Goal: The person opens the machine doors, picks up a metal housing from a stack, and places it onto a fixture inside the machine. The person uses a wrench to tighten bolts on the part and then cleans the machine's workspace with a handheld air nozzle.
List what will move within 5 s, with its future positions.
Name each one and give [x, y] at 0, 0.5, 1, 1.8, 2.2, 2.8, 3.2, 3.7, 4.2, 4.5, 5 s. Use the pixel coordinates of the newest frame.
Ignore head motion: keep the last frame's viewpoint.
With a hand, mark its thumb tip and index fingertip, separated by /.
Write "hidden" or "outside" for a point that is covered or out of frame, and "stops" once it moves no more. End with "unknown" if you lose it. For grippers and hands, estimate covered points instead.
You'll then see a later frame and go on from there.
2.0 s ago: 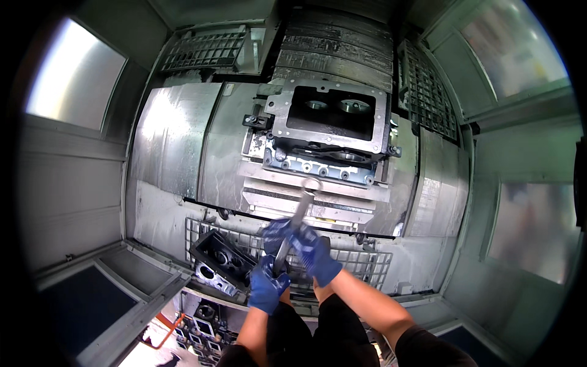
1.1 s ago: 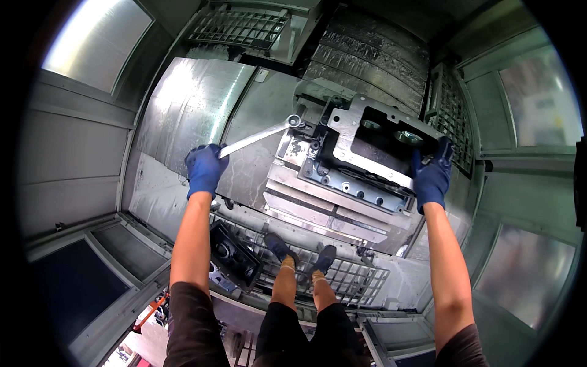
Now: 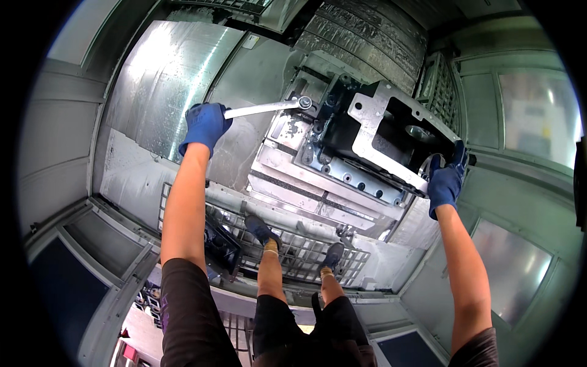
long silver ring wrench: [257, 109] [254, 101] [260, 110] [312, 147] [313, 148] [246, 114] [252, 95] [250, 105] [250, 88] [249, 100] [257, 144]
left hand: [229, 111]/[221, 116] [222, 108]/[215, 109] [233, 127]/[223, 126] [325, 179]/[319, 181] [329, 180]/[325, 182] [204, 130]/[211, 115] [215, 82]/[215, 78] [209, 98]/[209, 99] [214, 69]/[212, 72] [213, 88]/[209, 90] [235, 165]/[233, 163]
right hand: [439, 156]/[461, 141] [448, 152]/[463, 134] [454, 148]/[465, 127] [439, 158]/[457, 136] [443, 156]/[457, 137] [443, 157]/[458, 139] [444, 166]/[460, 141] [443, 165]/[458, 142] [445, 160]/[459, 140] [443, 165]/[458, 143] [442, 158]/[457, 140]

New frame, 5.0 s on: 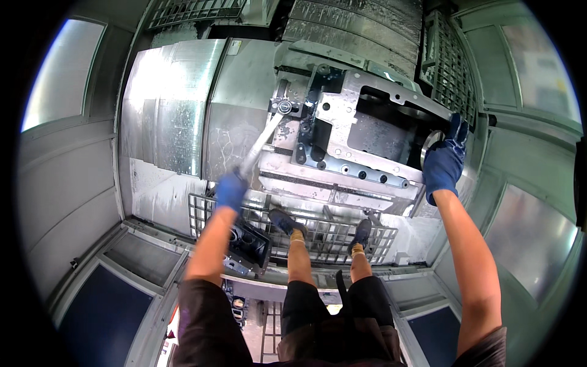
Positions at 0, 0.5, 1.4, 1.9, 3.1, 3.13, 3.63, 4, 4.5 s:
long silver ring wrench: [258, 149] [304, 150] [425, 230] [414, 182] [385, 163] [385, 163] [411, 188] [445, 154] [454, 126]
left hand: [241, 173]/[239, 171] [323, 164]/[324, 168] [392, 257]/[389, 250] [450, 134]/[438, 105] [433, 120]/[423, 91] [434, 119]/[424, 90] [429, 120]/[418, 95] [435, 126]/[429, 102] [436, 135]/[429, 109]
right hand: [443, 137]/[458, 114] [435, 133]/[454, 108] [409, 232]/[403, 217] [405, 171]/[400, 171] [377, 171]/[369, 186] [377, 171]/[370, 186] [401, 201]/[399, 209] [449, 157]/[450, 153] [457, 137]/[453, 144]

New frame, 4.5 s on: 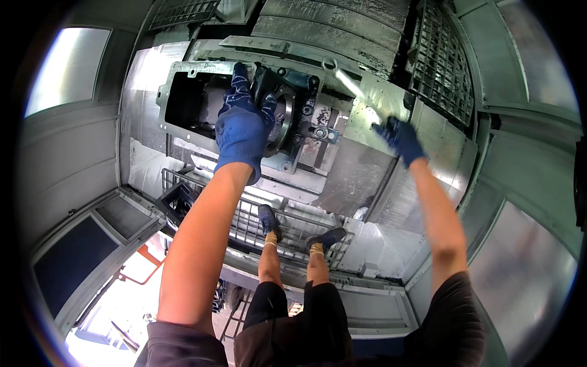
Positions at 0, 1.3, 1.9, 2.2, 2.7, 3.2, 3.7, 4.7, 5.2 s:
long silver ring wrench: [359, 95] [363, 150] [303, 223] [296, 192] stops
left hand: [268, 97]/[242, 69] [276, 90]/[243, 61] [267, 93]/[232, 68] [278, 91]/[242, 64] [276, 87]/[242, 61] [273, 92]/[242, 65] [280, 101]/[254, 75] [279, 95]/[251, 65] [280, 94]/[250, 67]
right hand: [387, 115]/[382, 125] [374, 166]/[385, 164] [312, 237]/[321, 238] [302, 206]/[307, 207] [305, 193]/[309, 190] [328, 161]/[336, 161] [326, 129]/[331, 127] [328, 131]/[331, 129] [323, 133]/[335, 136]

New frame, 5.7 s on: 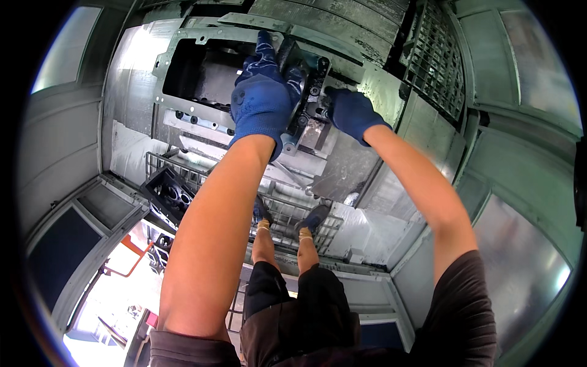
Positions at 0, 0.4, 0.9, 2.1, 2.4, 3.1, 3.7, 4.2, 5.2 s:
steel strap clamp with nut: hidden hidden hidden hidden hidden hidden [169, 71] [198, 74] [172, 67]
left hand: [291, 70]/[263, 37] [289, 84]/[267, 54] [292, 69]/[261, 40] [296, 70]/[267, 42] [296, 69]/[263, 43] [302, 73]/[279, 47] [162, 74]/[165, 53] [187, 80]/[195, 68] [174, 69]/[173, 61]
right hand: [329, 112]/[331, 99] [330, 124]/[338, 115] [351, 115]/[348, 112] [349, 107]/[348, 103] [354, 99]/[348, 83] [326, 108]/[342, 87] [315, 80]/[350, 81] [316, 87]/[346, 81] [292, 79]/[329, 75]

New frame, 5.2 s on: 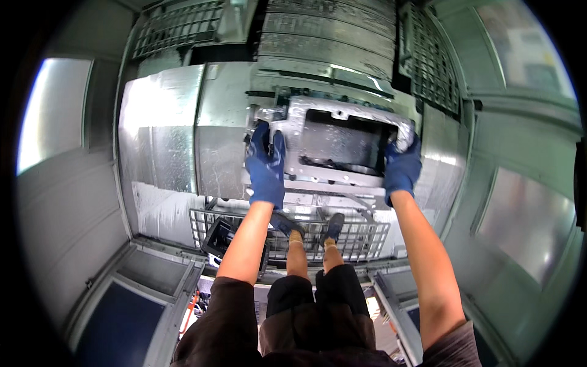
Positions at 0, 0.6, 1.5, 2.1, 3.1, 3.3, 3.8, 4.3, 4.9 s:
dark metal housing with machined flange: [338, 145] [340, 138] [335, 142] [341, 147] [351, 147] [350, 146] [354, 137] [367, 138] [347, 142]
left hand: [277, 136]/[267, 126] [280, 102]/[269, 118] [274, 109]/[266, 129] [271, 118]/[265, 128] [281, 117]/[284, 128] [284, 118]/[281, 127] [280, 115]/[279, 124] [289, 167]/[298, 166] [320, 192]/[324, 194]
right hand: [392, 140]/[413, 133] [375, 136]/[402, 128] [377, 137]/[395, 126] [386, 143]/[396, 128] [416, 149]/[403, 152] [403, 140]/[390, 142] [397, 125]/[380, 127] [412, 90]/[404, 101] [361, 77]/[354, 89]

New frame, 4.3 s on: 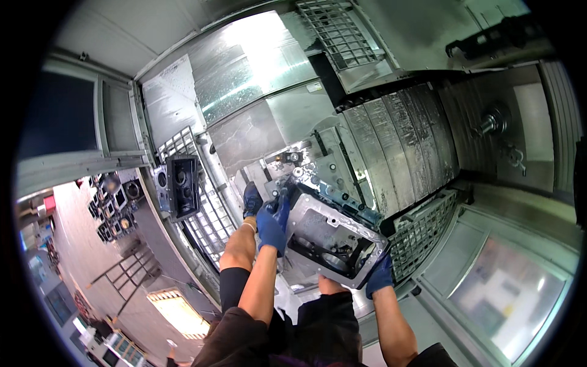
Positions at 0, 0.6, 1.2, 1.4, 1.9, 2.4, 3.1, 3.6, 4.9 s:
dark metal housing with machined flange: [332, 239] [317, 225] [316, 221] [312, 220] [318, 217] [321, 209] [317, 214] [255, 299] [128, 271]
left hand: [279, 201]/[283, 205] [269, 229]/[270, 233] [256, 216]/[261, 223] [252, 215]/[257, 222] [267, 208]/[272, 212] [277, 201]/[278, 207] [273, 209]/[272, 211] [219, 305]/[230, 300] [117, 279]/[120, 274]
right hand: [384, 245]/[372, 245] [370, 206]/[358, 206] [366, 201]/[352, 199] [365, 201]/[350, 198] [372, 200]/[363, 190] [366, 197]/[366, 185] [363, 200]/[353, 195] [279, 272]/[282, 260] [124, 246]/[134, 235]

